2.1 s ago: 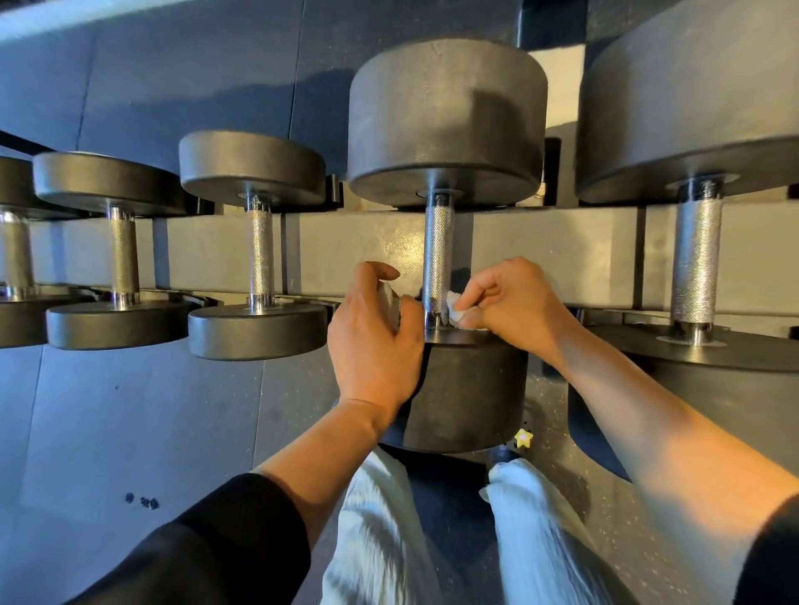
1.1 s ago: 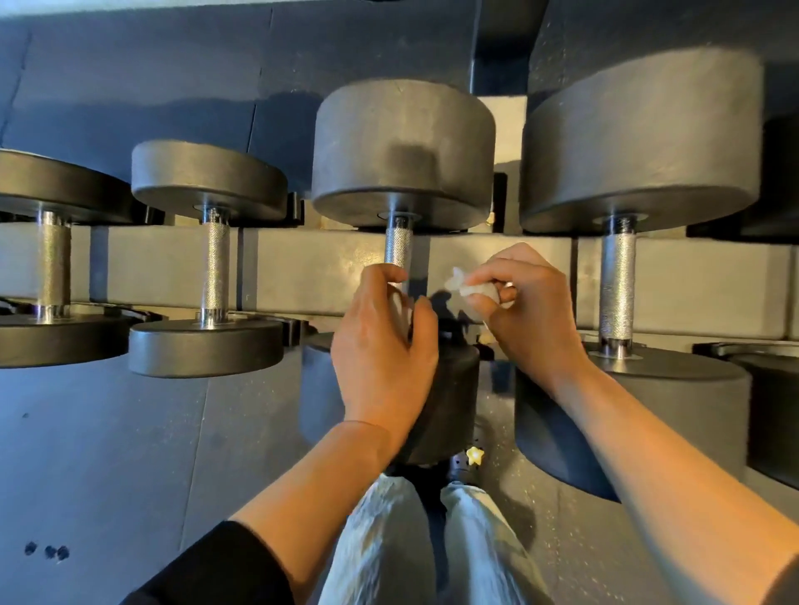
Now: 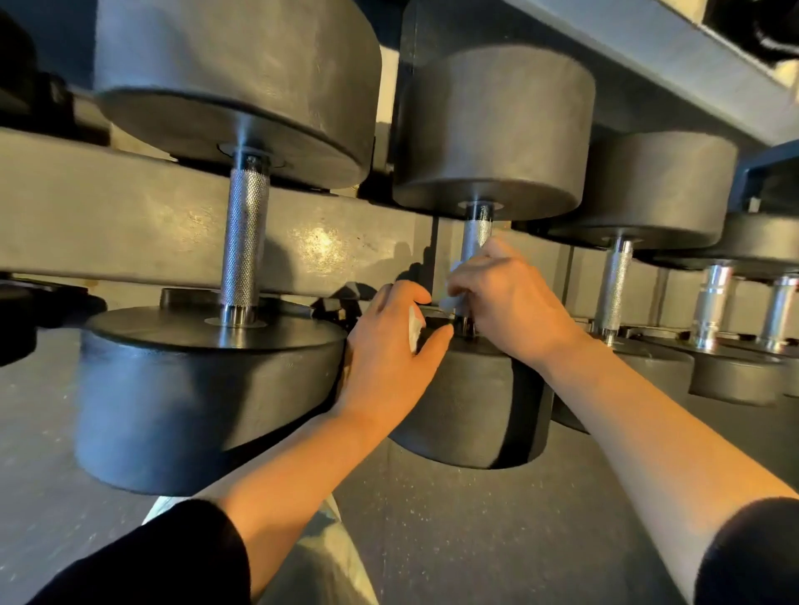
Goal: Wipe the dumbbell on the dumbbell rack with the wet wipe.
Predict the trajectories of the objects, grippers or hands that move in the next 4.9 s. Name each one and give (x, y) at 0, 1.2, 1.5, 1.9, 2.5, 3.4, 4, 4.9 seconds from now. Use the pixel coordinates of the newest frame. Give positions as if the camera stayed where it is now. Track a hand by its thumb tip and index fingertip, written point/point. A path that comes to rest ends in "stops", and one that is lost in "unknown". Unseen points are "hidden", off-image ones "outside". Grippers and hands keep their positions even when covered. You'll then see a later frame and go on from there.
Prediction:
small white wet wipe: (454, 287) (449, 317) (461, 233) (461, 318) (493, 236) (499, 253) (491, 310) (499, 262)
crumpled white wipe wad: (415, 326) (413, 333) (415, 334) (414, 331) (461, 311) (498, 314) stops
left hand: (451, 322)/(431, 293) (446, 325)/(433, 305) (448, 326)/(434, 306) (445, 326)/(433, 306) (484, 298)/(479, 290) (514, 305)/(502, 299) (512, 305)/(491, 276) (514, 308)/(493, 280)
right hand: (474, 300)/(455, 297) (468, 318)/(460, 317) (486, 243)/(470, 225) (471, 320)/(458, 316) (500, 245)/(498, 233) (502, 246)/(499, 231) (491, 299)/(489, 290) (507, 252)/(497, 241)

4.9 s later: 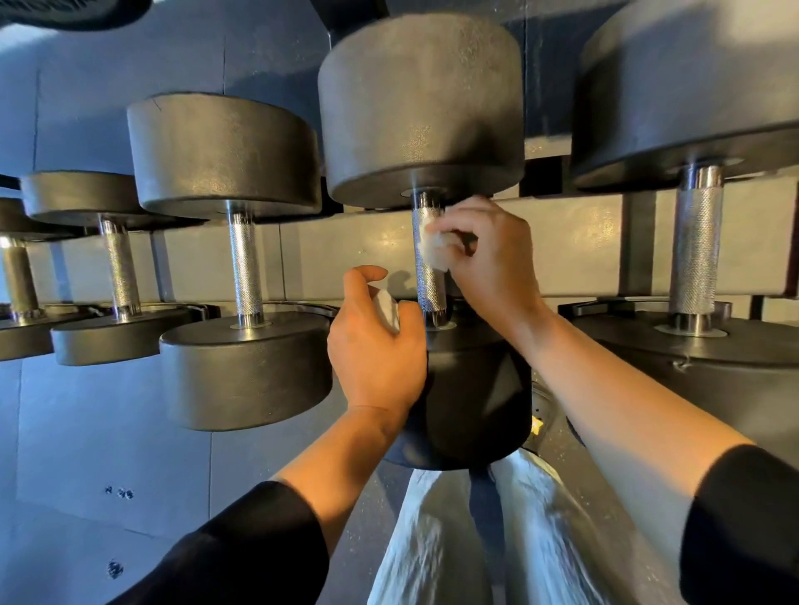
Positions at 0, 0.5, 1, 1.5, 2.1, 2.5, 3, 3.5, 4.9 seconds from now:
small white wet wipe: (437, 247) (552, 264) (641, 200) (665, 305) (677, 210) (685, 309) (725, 199) (742, 295) (726, 203)
crumpled white wipe wad: (387, 309) (503, 303) (603, 331) (614, 339) (613, 342) (600, 330) (672, 293) (661, 293) (756, 297)
left hand: (406, 298)/(387, 272) (529, 284)/(510, 253) (662, 335)/(623, 276) (659, 339)/(633, 287) (658, 343)/(639, 297) (651, 323)/(635, 297) (703, 266)/(705, 271) (677, 277)/(691, 273) outside/(754, 280)
right hand: (443, 235)/(431, 224) (550, 258)/(542, 246) (687, 221)/(647, 213) (676, 302)/(658, 298) (730, 221)/(687, 205) (691, 302)/(664, 295) (732, 218)/(716, 192) (739, 293)/(728, 283) (729, 205)/(725, 175)

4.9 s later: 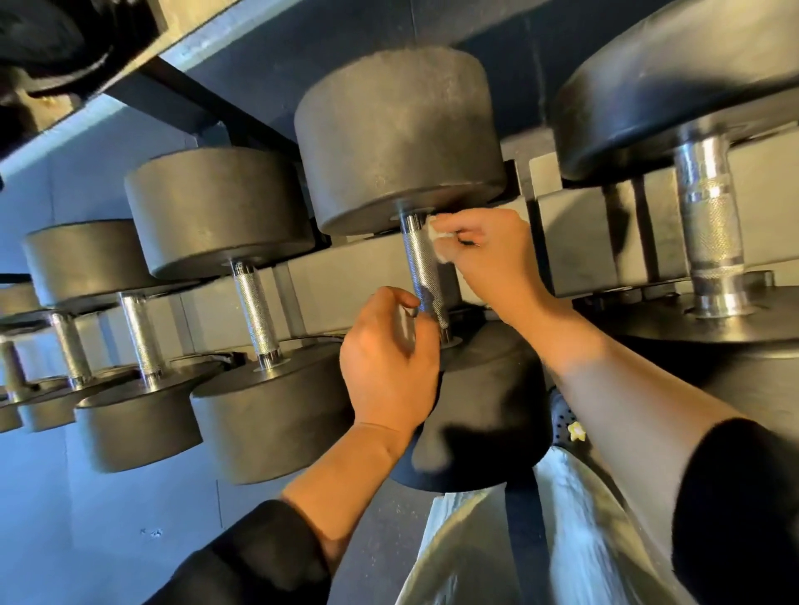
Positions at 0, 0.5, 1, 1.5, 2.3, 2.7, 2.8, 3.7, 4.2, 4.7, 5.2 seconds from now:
small white wet wipe: (439, 238) (447, 291) (572, 260) (656, 177) (738, 176) (727, 242) (723, 267) (741, 169) (760, 264) (764, 188) (760, 228)
crumpled white wipe wad: (404, 324) (405, 324) (456, 299) (593, 316) (595, 313) (595, 313) (594, 311) (667, 292) (673, 292) (702, 272) (749, 269)
left hand: (422, 311)/(420, 307) (423, 312)/(417, 306) (486, 286)/(472, 268) (670, 311)/(613, 249) (679, 311)/(629, 268) (681, 307)/(627, 269) (677, 305)/(626, 270) (712, 271)/(691, 257) (713, 279)/(694, 267) (724, 245)/(759, 236) (794, 243)/(748, 236)
right hand: (440, 240)/(431, 217) (452, 297)/(445, 280) (572, 264)/(560, 237) (715, 194)/(653, 172) (777, 187)/(729, 166) (735, 242)/(705, 234) (730, 272)/(706, 263) (737, 196)/(732, 160) (759, 277)/(740, 250) (770, 179)/(753, 187) (746, 234)/(751, 216)

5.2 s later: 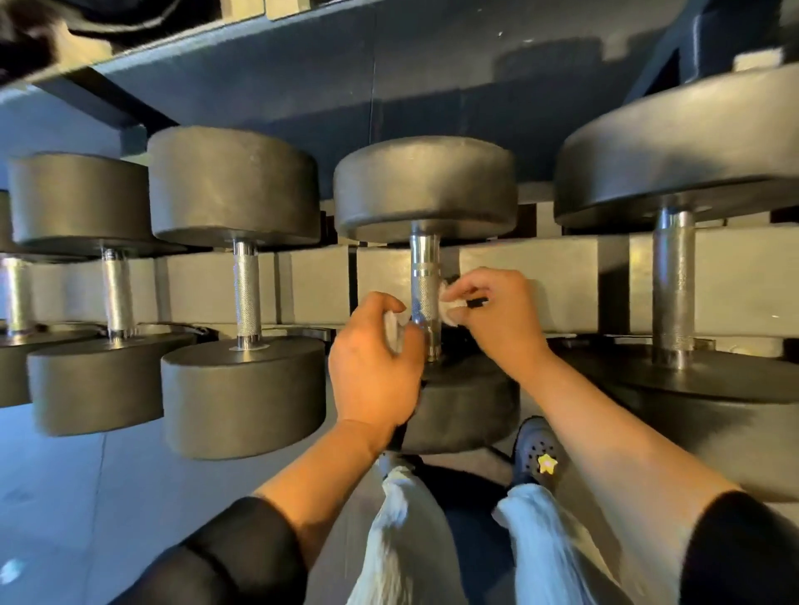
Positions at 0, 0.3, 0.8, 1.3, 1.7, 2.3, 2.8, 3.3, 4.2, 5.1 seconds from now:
small white wet wipe: (449, 306) (445, 332) (449, 324) (572, 270) (627, 241) (637, 289) (645, 304) (666, 295) (698, 273) (713, 241)
crumpled white wipe wad: (393, 331) (389, 333) (395, 332) (557, 329) (587, 355) (590, 359) (591, 361) (590, 362) (609, 353) (691, 340)
left hand: (415, 319)/(405, 309) (408, 319)/(403, 311) (413, 317)/(404, 305) (576, 316)/(580, 297) (621, 347)/(596, 306) (625, 356)/(605, 308) (624, 355)/(608, 311) (619, 355)/(608, 316) (646, 338)/(637, 314) (735, 326)/(689, 306)
right hand: (447, 309)/(439, 296) (442, 331)/(437, 322) (446, 324)/(437, 313) (588, 275)/(571, 250) (669, 263)/(628, 241) (684, 312)/(636, 287) (682, 307)/(646, 293) (683, 309)/(664, 290) (699, 285)/(689, 267) (719, 246)/(706, 223)

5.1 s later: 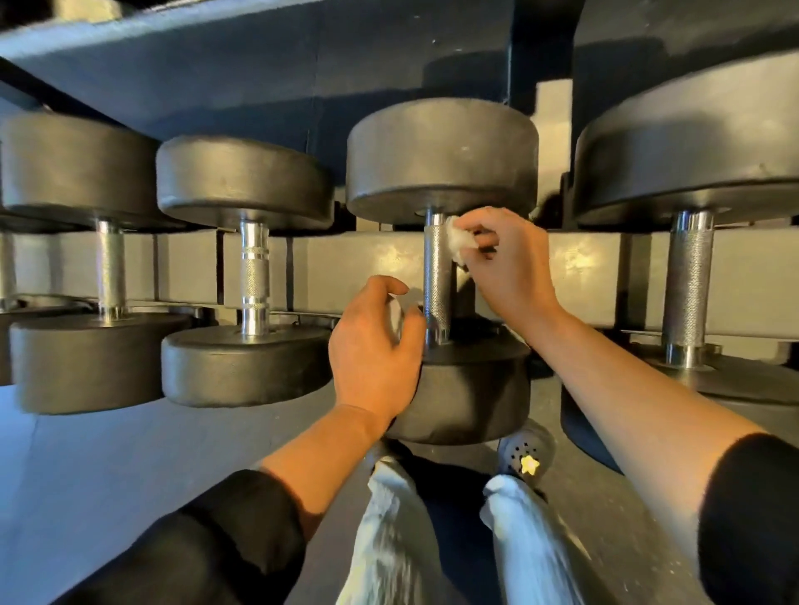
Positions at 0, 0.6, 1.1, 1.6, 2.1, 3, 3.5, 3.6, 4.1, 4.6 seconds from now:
small white wet wipe: (459, 240) (458, 324) (440, 293) (566, 292) (659, 240) (668, 295) (695, 301) (690, 319) (746, 292) (731, 257)
crumpled white wipe wad: (395, 317) (394, 319) (394, 318) (543, 341) (606, 370) (613, 376) (615, 378) (615, 378) (610, 367) (679, 328)
left hand: (414, 305)/(409, 290) (413, 304)/(410, 292) (411, 307)/(406, 288) (575, 330)/(553, 277) (640, 363)/(619, 307) (631, 373)/(627, 345) (634, 372)/(631, 344) (633, 373)/(627, 344) (643, 353)/(632, 333) (715, 312)/(704, 306)
right hand: (464, 244)/(453, 225) (456, 323)/(445, 321) (436, 306)/(430, 295) (579, 295)/(560, 273) (689, 269)/(656, 246) (684, 319)/(654, 296) (715, 323)/(701, 302) (703, 342)/(697, 320) (782, 304)/(759, 287) (717, 265)/(728, 271)

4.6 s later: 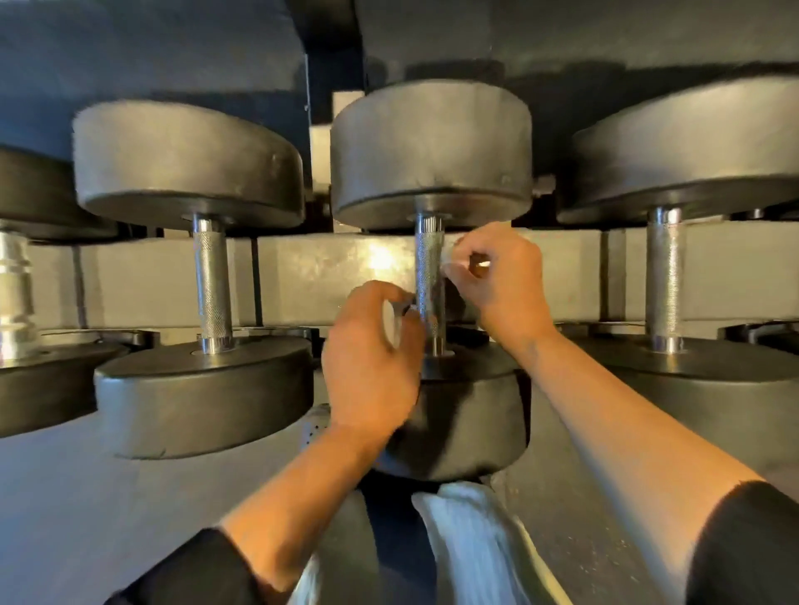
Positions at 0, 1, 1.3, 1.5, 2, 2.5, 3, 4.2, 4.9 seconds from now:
small white wet wipe: (453, 256) (456, 300) (468, 295) (460, 233) (469, 302) (666, 265) (633, 243) (686, 293) (717, 243)
crumpled white wipe wad: (391, 322) (390, 322) (392, 324) (391, 324) (419, 324) (613, 344) (609, 352) (608, 357) (657, 329)
left hand: (415, 306)/(412, 300) (403, 315)/(413, 308) (409, 311)/(417, 307) (407, 314)/(414, 309) (435, 310)/(432, 307) (642, 336)/(633, 303) (646, 349)/(628, 315) (646, 350)/(634, 330) (697, 316)/(690, 310)
right hand: (448, 264)/(449, 268) (448, 312)/(452, 286) (470, 297)/(468, 277) (461, 234)/(459, 214) (487, 318)/(459, 298) (676, 280)/(653, 258) (678, 267)/(633, 251) (682, 302)/(661, 292) (697, 250)/(708, 235)

